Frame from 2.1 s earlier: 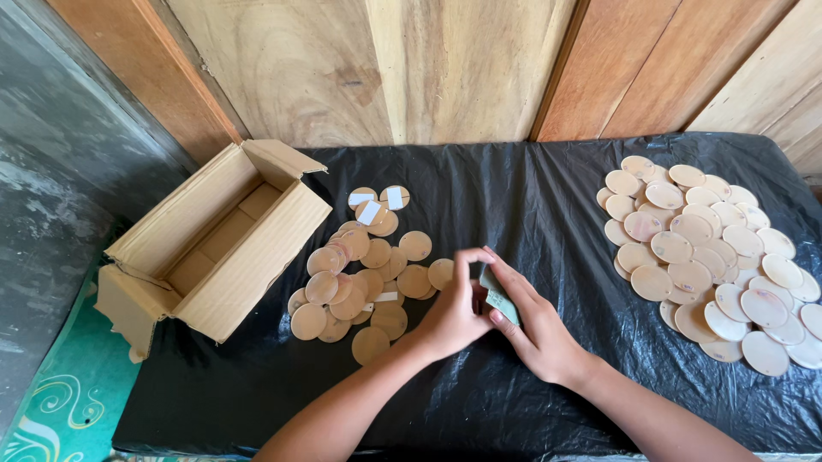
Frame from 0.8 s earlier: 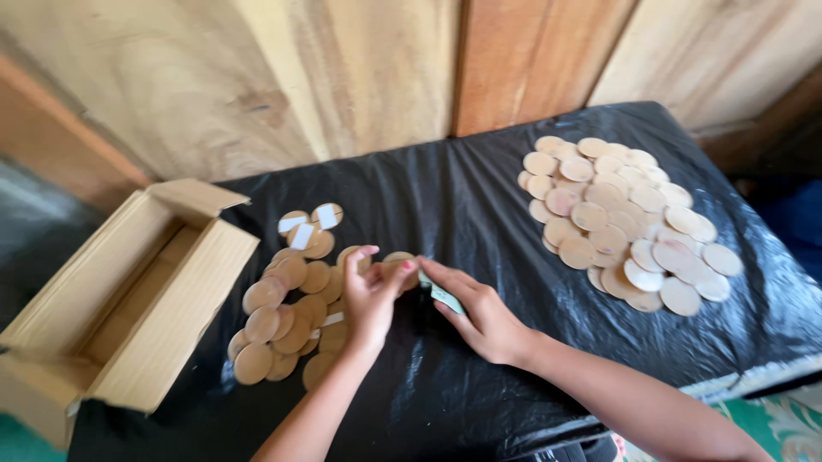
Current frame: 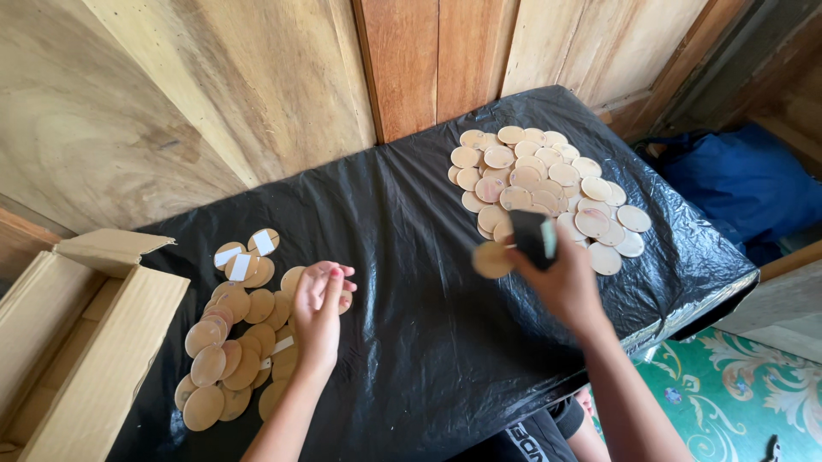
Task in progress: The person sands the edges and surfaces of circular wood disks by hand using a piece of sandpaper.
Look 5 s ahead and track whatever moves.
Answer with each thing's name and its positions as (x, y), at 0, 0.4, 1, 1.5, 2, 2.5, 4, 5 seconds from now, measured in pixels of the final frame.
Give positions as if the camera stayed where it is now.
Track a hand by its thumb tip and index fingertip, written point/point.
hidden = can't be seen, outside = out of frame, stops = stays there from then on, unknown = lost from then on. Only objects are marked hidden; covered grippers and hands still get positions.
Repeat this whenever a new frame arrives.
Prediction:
folded green and black sandpaper: (533, 237) (572, 232) (398, 230) (379, 280) (364, 288) (368, 282) (363, 288) (363, 291)
round tan wood disk: (492, 259) (536, 256) stops
round tan wood disk: (342, 299) (342, 299) (337, 276) (360, 266) (351, 266) (354, 264) (354, 270) (354, 276)
left hand: (340, 270)/(338, 266) (330, 269)/(321, 255) (335, 285)/(332, 270) (356, 274)/(341, 263) (344, 274)/(332, 271) (350, 271)/(339, 259) stops
right hand: (503, 253)/(523, 234) (546, 236)/(575, 227) (392, 251)/(389, 221) (398, 296)/(361, 246) (399, 309)/(356, 259) (399, 307)/(359, 251) (395, 313)/(351, 255) (395, 311)/(349, 257)

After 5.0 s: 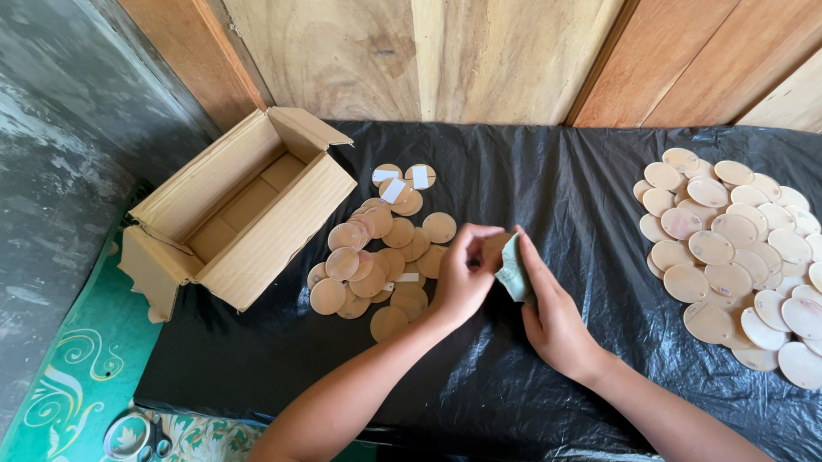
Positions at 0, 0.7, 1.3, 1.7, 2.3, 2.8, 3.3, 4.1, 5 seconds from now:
folded green and black sandpaper: (514, 271) (529, 263) (517, 267) (524, 265) (512, 274) (519, 271) (517, 272) (528, 271) (557, 260)
round tan wood disk: (497, 250) (513, 266) (501, 249) (509, 269) (494, 249) (503, 272) (500, 239) (511, 279) (506, 256)
left hand: (505, 246)/(501, 228) (522, 271)/(521, 249) (502, 252)/(494, 226) (514, 262)/(504, 230) (498, 248)/(479, 218) (505, 272)/(505, 232) (500, 246)/(488, 227) (521, 281)/(517, 236) (506, 251)/(485, 227)
right hand: (532, 305)/(521, 233) (543, 300)/(534, 226) (536, 305)/(526, 231) (540, 303)/(530, 230) (534, 314)/(519, 237) (512, 299)/(517, 235) (510, 296)/(524, 233) (511, 301)/(529, 232) (530, 279)/(550, 229)

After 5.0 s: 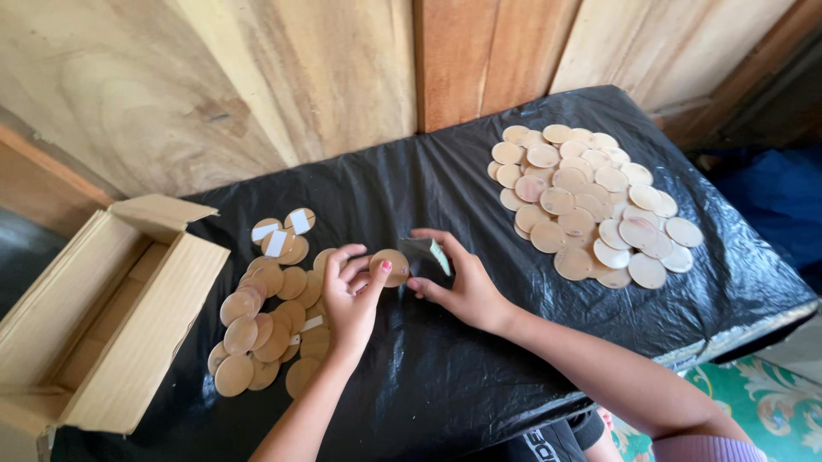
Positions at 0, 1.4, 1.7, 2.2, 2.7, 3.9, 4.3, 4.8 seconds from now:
folded green and black sandpaper: (426, 258) (576, 189) (438, 253) (410, 269) (411, 266) (398, 278) (397, 278) (410, 260)
round tan wood disk: hidden hidden hidden (377, 260) (395, 269) (382, 268) (380, 261) (407, 277)
left hand: (386, 264)/(362, 249) (347, 275)/(342, 270) (337, 316)/(329, 277) (385, 283)/(369, 239) (403, 278)/(394, 248) (387, 276)/(377, 262) (383, 267)/(364, 257) (422, 288)/(401, 257)
right hand: (410, 283)/(411, 233) (552, 201)/(570, 185) (420, 278)/(410, 232) (417, 270)/(391, 234) (425, 288)/(400, 233) (435, 306)/(396, 246) (412, 309)/(394, 244) (409, 293)/(405, 230)

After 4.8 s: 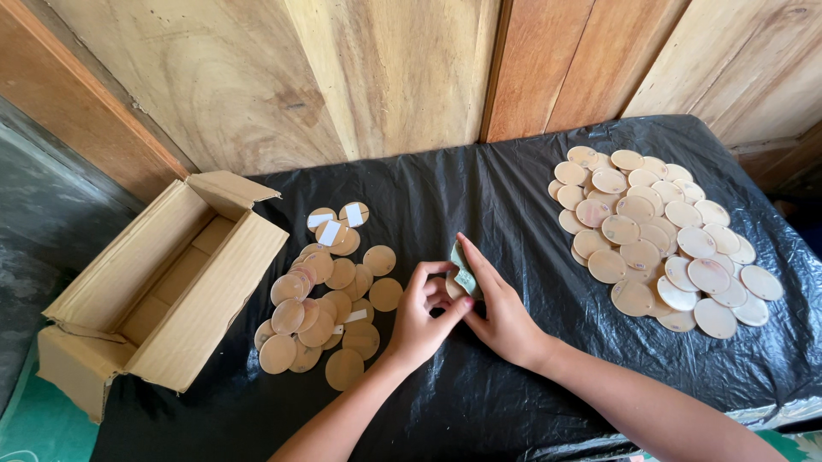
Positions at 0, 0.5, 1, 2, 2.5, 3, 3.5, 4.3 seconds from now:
folded green and black sandpaper: (464, 271) (461, 278) (463, 276) (454, 284) (452, 285) (458, 278) (460, 278) (455, 286)
round tan wood disk: (456, 286) (450, 288) (451, 282) (437, 266) (437, 265) (442, 267) (449, 285) (436, 270)
left hand: (471, 300)/(452, 265) (465, 301)/(462, 295) (449, 285)/(446, 265) (442, 275)/(427, 254) (438, 272)/(427, 257) (448, 283)/(431, 256) (451, 282)/(445, 260) (444, 280)/(428, 258)
right hand: (457, 303)/(464, 240) (443, 328)/(461, 244) (439, 326)/(463, 243) (444, 320)/(455, 247) (438, 329)/(457, 246) (447, 316)/(462, 242) (444, 319)/(461, 240) (441, 322)/(456, 247)

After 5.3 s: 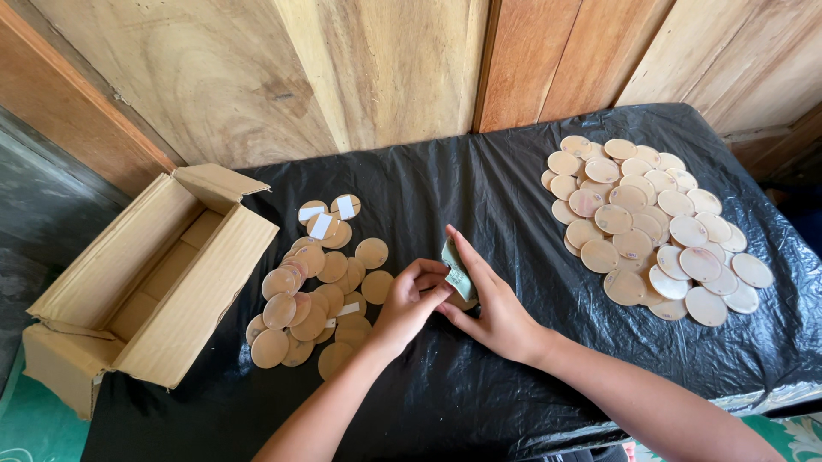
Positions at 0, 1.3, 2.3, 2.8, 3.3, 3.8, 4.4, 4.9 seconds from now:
folded green and black sandpaper: (457, 269) (456, 273) (449, 277) (455, 274) (456, 272) (460, 272) (457, 277) (447, 286)
round tan wood disk: (460, 298) (449, 287) (434, 265) (455, 297) (440, 266) (450, 277) (461, 302) (433, 264)
left hand: (455, 285)/(448, 272) (463, 299)/(442, 256) (437, 269)/(427, 257) (452, 286)/(446, 264) (452, 284)/(439, 254) (452, 286)/(447, 258) (453, 286)/(451, 276) (434, 270)/(426, 252)

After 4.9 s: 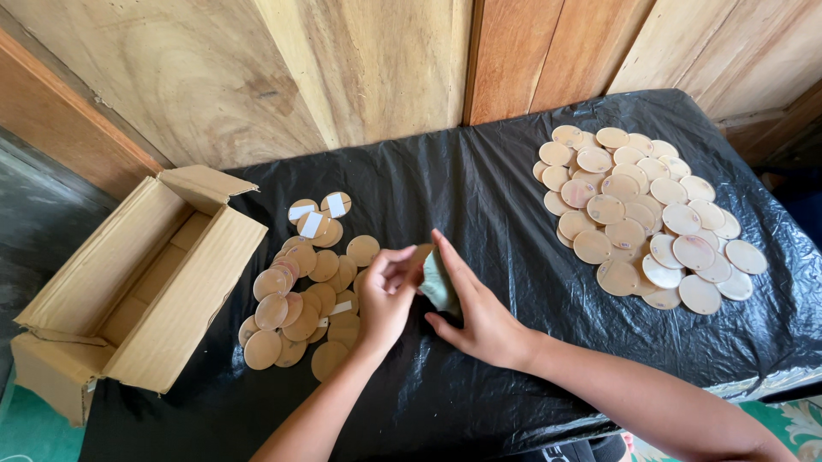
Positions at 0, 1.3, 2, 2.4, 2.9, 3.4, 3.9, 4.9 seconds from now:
folded green and black sandpaper: (437, 282) (442, 290) (492, 221) (643, 145) (615, 147) (502, 215) (473, 257) (440, 284)
round tan wood disk: (421, 261) (411, 267) (459, 249) (604, 158) stops
round tan wood disk: (362, 250) (362, 250) (362, 250) (362, 250) (362, 250) (362, 250) (406, 245) (412, 252)
left hand: (425, 266)/(417, 248) (403, 251)/(387, 249) (416, 259)/(409, 248) (409, 258)/(403, 245) (378, 243)/(369, 228) (371, 259)/(353, 237) (409, 255)/(399, 222) (412, 255)/(402, 245)
right hand: (430, 316)/(439, 236) (448, 302)/(427, 246) (459, 239)/(472, 224) (607, 152)/(627, 157) (590, 151)/(601, 152) (484, 221)/(479, 212) (465, 269)/(460, 233) (462, 309)/(438, 245)

